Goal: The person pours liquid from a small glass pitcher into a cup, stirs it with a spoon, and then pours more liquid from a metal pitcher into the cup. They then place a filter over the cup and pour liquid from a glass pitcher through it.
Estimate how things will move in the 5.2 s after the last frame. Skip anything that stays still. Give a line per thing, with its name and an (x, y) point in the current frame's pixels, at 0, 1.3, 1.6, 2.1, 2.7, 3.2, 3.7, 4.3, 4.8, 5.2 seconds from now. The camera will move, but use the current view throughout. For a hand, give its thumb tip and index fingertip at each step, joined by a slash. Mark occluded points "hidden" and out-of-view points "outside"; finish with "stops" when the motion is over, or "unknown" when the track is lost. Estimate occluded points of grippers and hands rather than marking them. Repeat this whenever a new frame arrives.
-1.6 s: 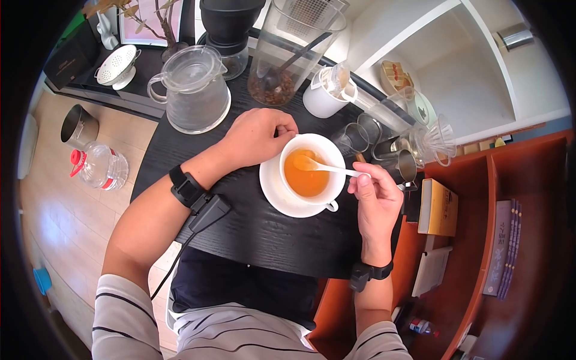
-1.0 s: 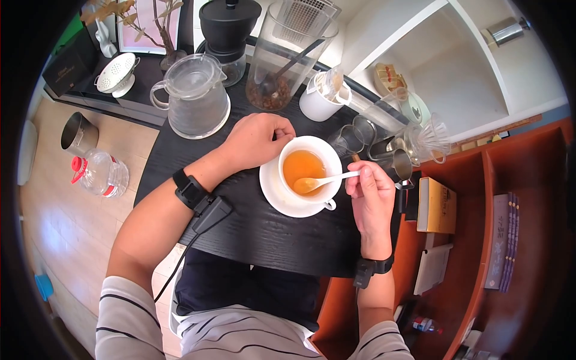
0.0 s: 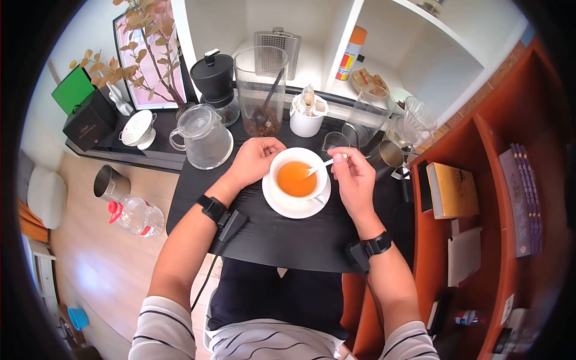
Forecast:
white ceramic spoon: (319, 166) (315, 172) (319, 166) (315, 178) (321, 158) (312, 177) (309, 166) (322, 167) (316, 175) (309, 171)

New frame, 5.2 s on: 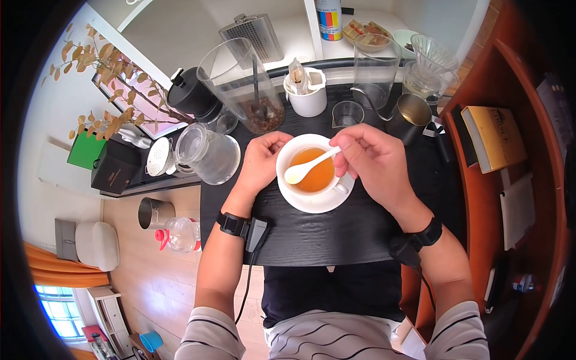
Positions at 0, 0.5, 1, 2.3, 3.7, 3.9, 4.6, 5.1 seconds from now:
white ceramic spoon: (311, 165) (322, 150) (321, 166) (336, 140) (313, 163) (310, 161) (308, 146) (332, 141)
right hand: (341, 142)/(332, 145) (342, 139)/(340, 135) (344, 131)/(335, 143) (364, 125)/(359, 128) (343, 131)/(331, 143) (342, 134)/(329, 143) (342, 139)/(329, 136) (355, 129)/(354, 127)

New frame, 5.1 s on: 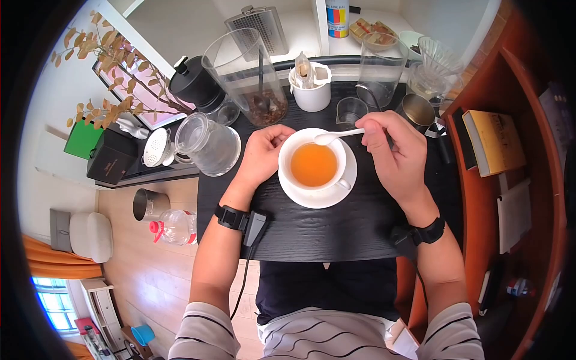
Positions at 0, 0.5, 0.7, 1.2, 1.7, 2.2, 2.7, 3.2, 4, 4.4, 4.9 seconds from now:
white ceramic spoon: (338, 135) (324, 149) (321, 135) (339, 157) (385, 174) (371, 182) (369, 182) (370, 184) (366, 181) stops
metal gooseneck pitcher: (415, 113) (415, 113) (415, 113) (415, 113) (415, 113) (415, 113) (415, 113) (415, 113) (403, 120) (395, 136) (314, 178)
right hand: (363, 125)/(361, 122) (351, 132)/(343, 136) (355, 129)/(346, 131) (384, 150)/(373, 145) (421, 179)/(412, 174) (391, 191)/(390, 182) (389, 194)/(390, 185) (388, 193)/(390, 181) (440, 132)/(440, 114) (440, 149)/(440, 136) (410, 181)/(417, 169)

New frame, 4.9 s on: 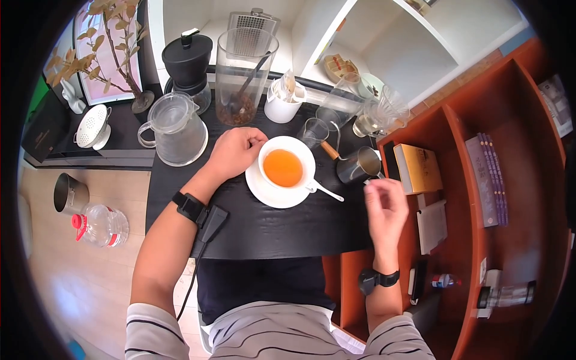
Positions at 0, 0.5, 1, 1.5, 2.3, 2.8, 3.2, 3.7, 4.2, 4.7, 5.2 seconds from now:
white teacup: (286, 165) (287, 165) (286, 167) (342, 166) (408, 164) (403, 162) (404, 159) (399, 157) (392, 156) (395, 147) (285, 163)
right hand: (365, 188)/(371, 180) (306, 191)/(305, 191) (312, 187)/(305, 197) (373, 188)/(363, 198) (431, 175)/(423, 185) (425, 172)/(420, 184) (425, 169)/(421, 179) (417, 171)/(420, 175) (402, 178)/(407, 176) (412, 170)/(409, 176) (316, 180)/(307, 189)

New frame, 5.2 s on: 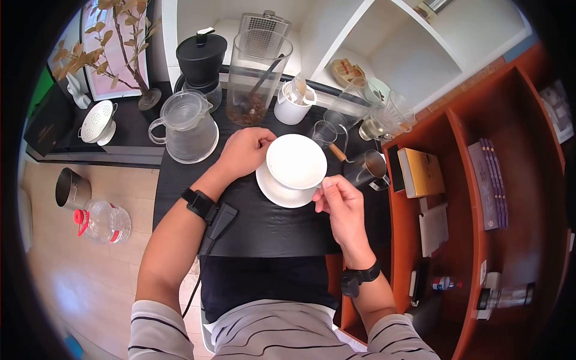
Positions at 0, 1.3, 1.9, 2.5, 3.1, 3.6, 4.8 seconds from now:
metal gooseneck pitcher: (365, 168) (365, 168) (367, 169) (371, 173) (383, 164) (392, 108) (384, 97)
right hand: (326, 180)/(317, 189) (384, 182)/(383, 183) (382, 183)/(380, 187) (387, 185)/(378, 195) (400, 176)/(394, 189) (418, 105)/(416, 128) (408, 86)/(408, 109)

